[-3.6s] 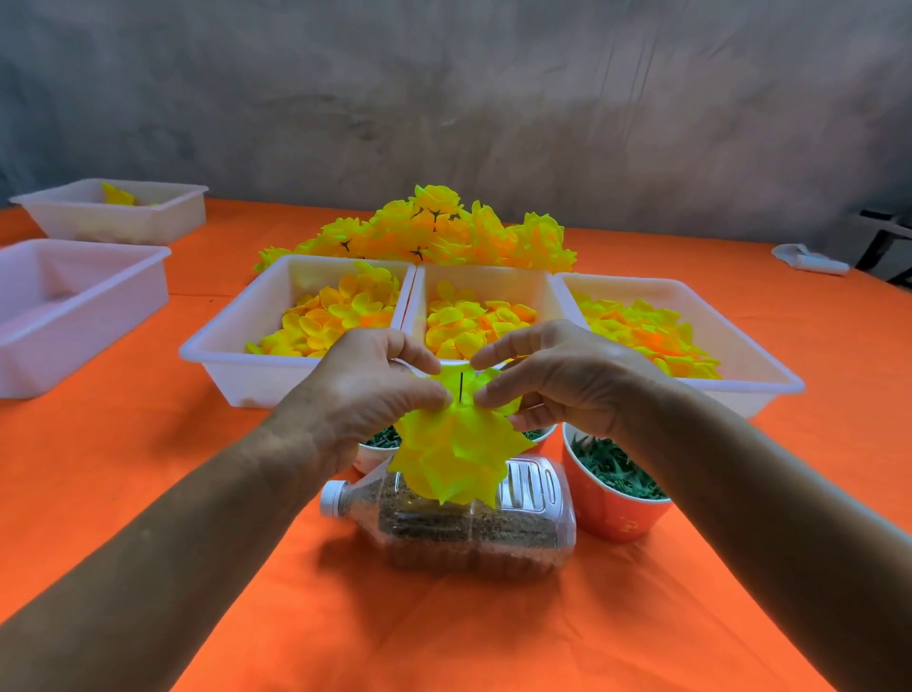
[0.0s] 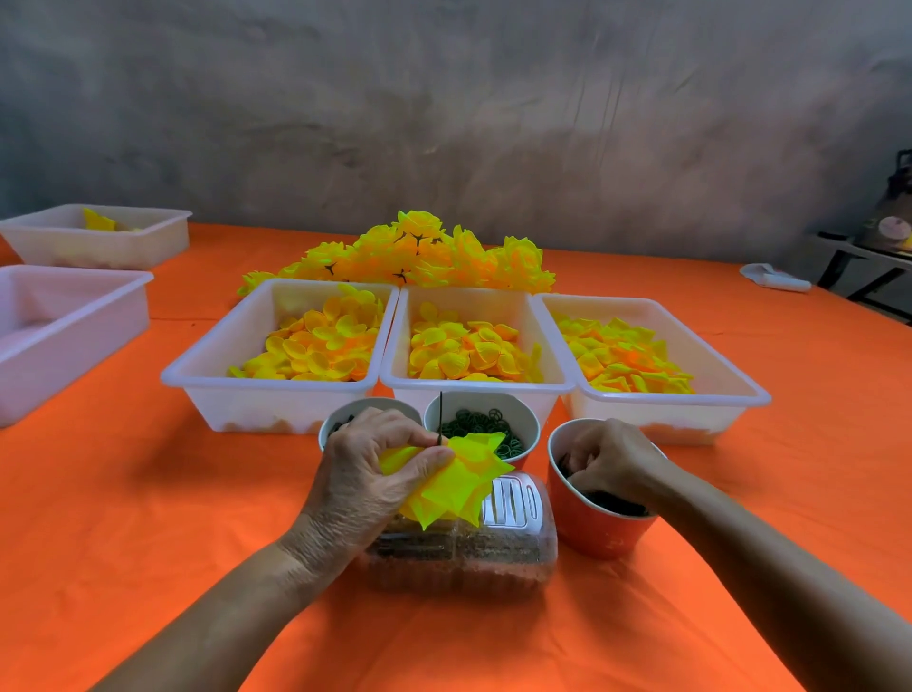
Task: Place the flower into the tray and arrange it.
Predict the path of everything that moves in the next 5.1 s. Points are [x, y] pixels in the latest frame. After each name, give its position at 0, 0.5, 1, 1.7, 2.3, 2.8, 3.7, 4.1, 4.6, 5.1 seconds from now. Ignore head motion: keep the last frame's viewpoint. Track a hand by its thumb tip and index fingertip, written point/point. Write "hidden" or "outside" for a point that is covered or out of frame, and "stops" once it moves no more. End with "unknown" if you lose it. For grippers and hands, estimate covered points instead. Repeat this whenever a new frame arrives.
green star-shaped plastic calyx: hidden hidden [553, 407] [437, 388] [439, 418] [439, 435] [435, 442] [438, 445] stops
right hand: [571, 485]/[580, 479] [598, 474]/[593, 447] [566, 408]/[552, 389] [449, 392]/[442, 376] [445, 415]/[440, 399] [429, 433]/[426, 427] [425, 440]/[430, 438] [430, 444]/[438, 441] [436, 452]/[444, 454] [431, 451]/[437, 446]

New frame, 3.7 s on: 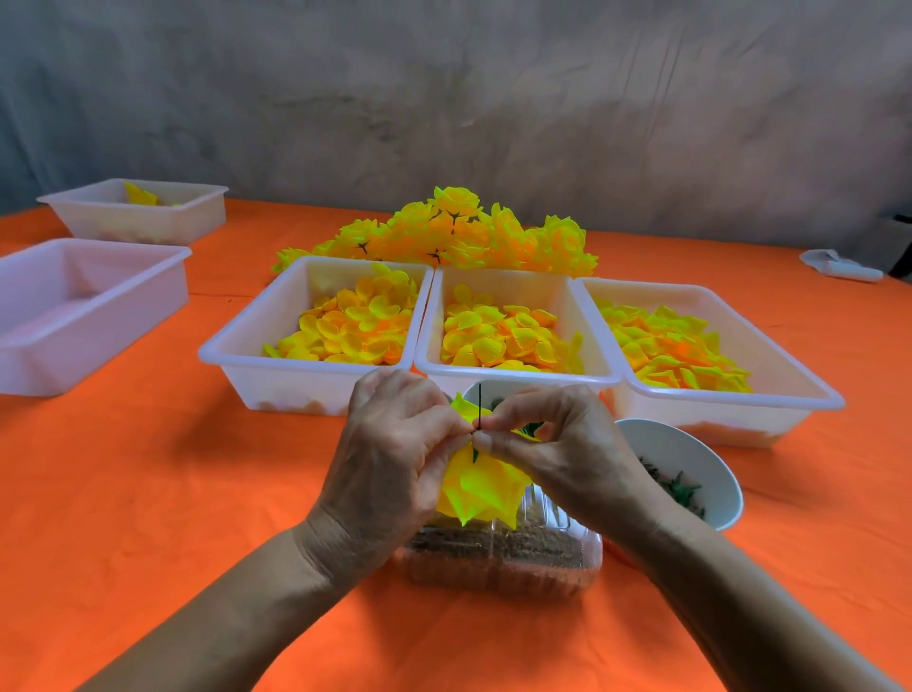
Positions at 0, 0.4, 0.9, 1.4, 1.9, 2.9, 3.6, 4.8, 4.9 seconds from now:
left hand: [468, 420]/[457, 427] [462, 425]/[456, 431] [449, 433]/[451, 451] [478, 447]/[475, 438] [478, 448]/[471, 447] [509, 415]/[476, 429] [486, 438]/[483, 426] [447, 430]/[450, 427] [447, 430]/[450, 427]
right hand: [465, 434]/[470, 433] [471, 439]/[480, 437] [476, 448]/[486, 451] [471, 446]/[477, 442] [473, 453]/[480, 442] [461, 429]/[477, 445] [476, 444]/[481, 437] [461, 444]/[468, 436] [462, 446]/[471, 440]

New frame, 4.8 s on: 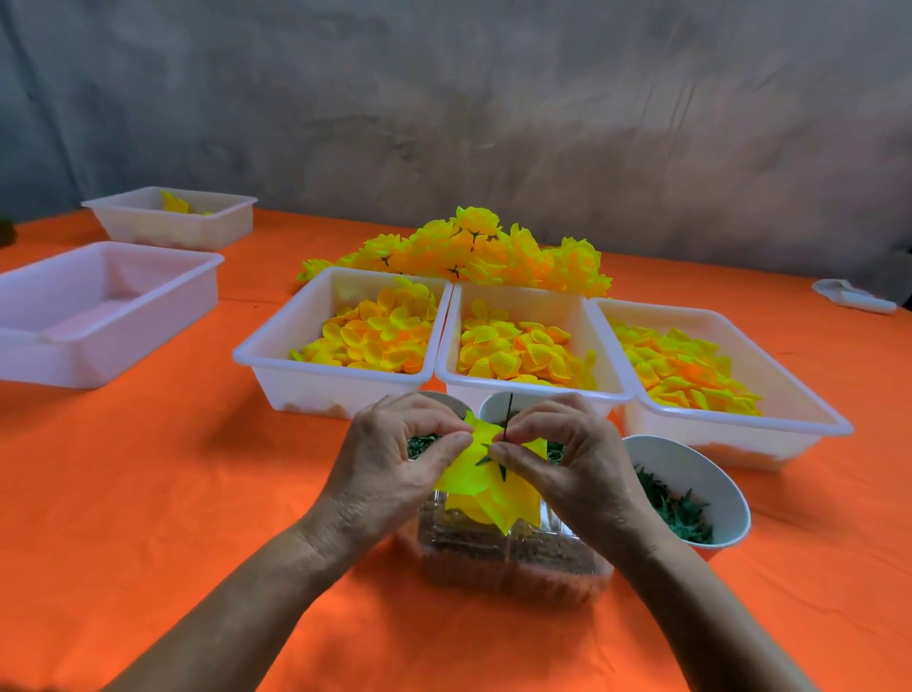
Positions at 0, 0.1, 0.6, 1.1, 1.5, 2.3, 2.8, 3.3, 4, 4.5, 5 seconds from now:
yellow artificial rose: [493, 474] [492, 473] [490, 474] [499, 429] [595, 289] [583, 318] [574, 337] [557, 333] [526, 337] [523, 346] [550, 334]
green star-shaped plastic calyx: [497, 458] [497, 456] [497, 457] [504, 405] hidden hidden hidden hidden hidden hidden hidden
left hand: [472, 434]/[474, 432] [472, 434]/[474, 432] [449, 422]/[457, 428] [443, 393]/[452, 397] [497, 319]/[481, 274] unknown
right hand: [483, 449]/[490, 441] [483, 451]/[492, 445] [486, 445]/[490, 438] [495, 384]/[497, 388] [596, 293]/[594, 274] unknown

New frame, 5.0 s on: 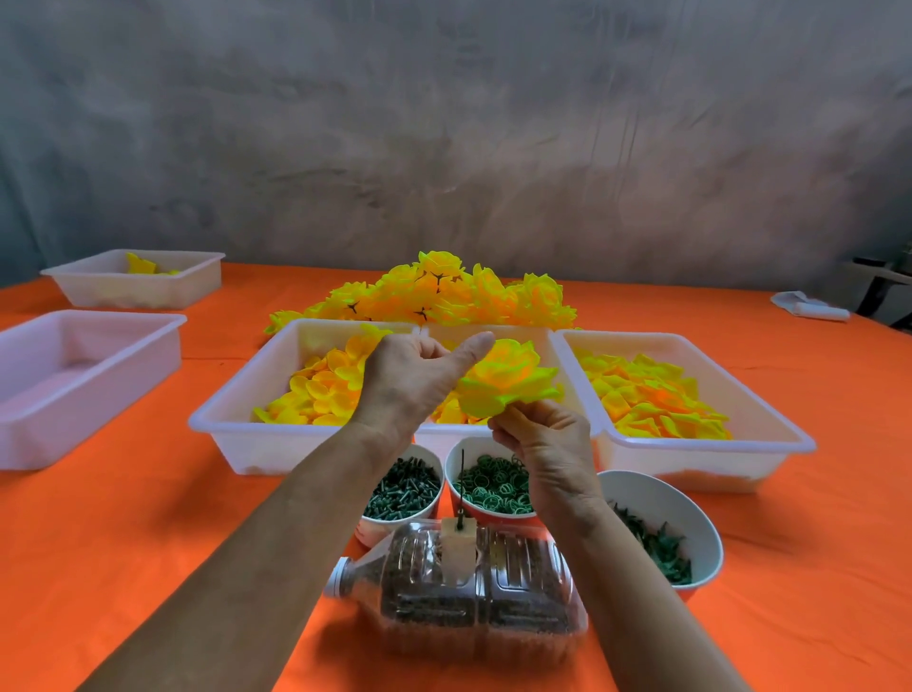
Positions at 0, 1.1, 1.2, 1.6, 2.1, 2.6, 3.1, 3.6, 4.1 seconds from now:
yellow artificial rose: [504, 378] [508, 373] [509, 371] [498, 380] [493, 378] [498, 371] [478, 331] [489, 288] [421, 246]
left hand: [485, 334]/[454, 373] [473, 366]/[464, 370] [477, 360]/[464, 376] [469, 365]/[458, 376] [467, 343]/[453, 363] [460, 350]/[448, 362] [435, 305]/[437, 318] [427, 303]/[438, 316] [408, 293]/[420, 300]
right hand: [489, 405]/[492, 404] [494, 399]/[499, 389] [494, 402]/[500, 391] [485, 402]/[487, 397] [477, 406]/[480, 400] [485, 395]/[487, 396] [469, 356]/[472, 361] [477, 313]/[480, 309] [414, 267]/[415, 264]

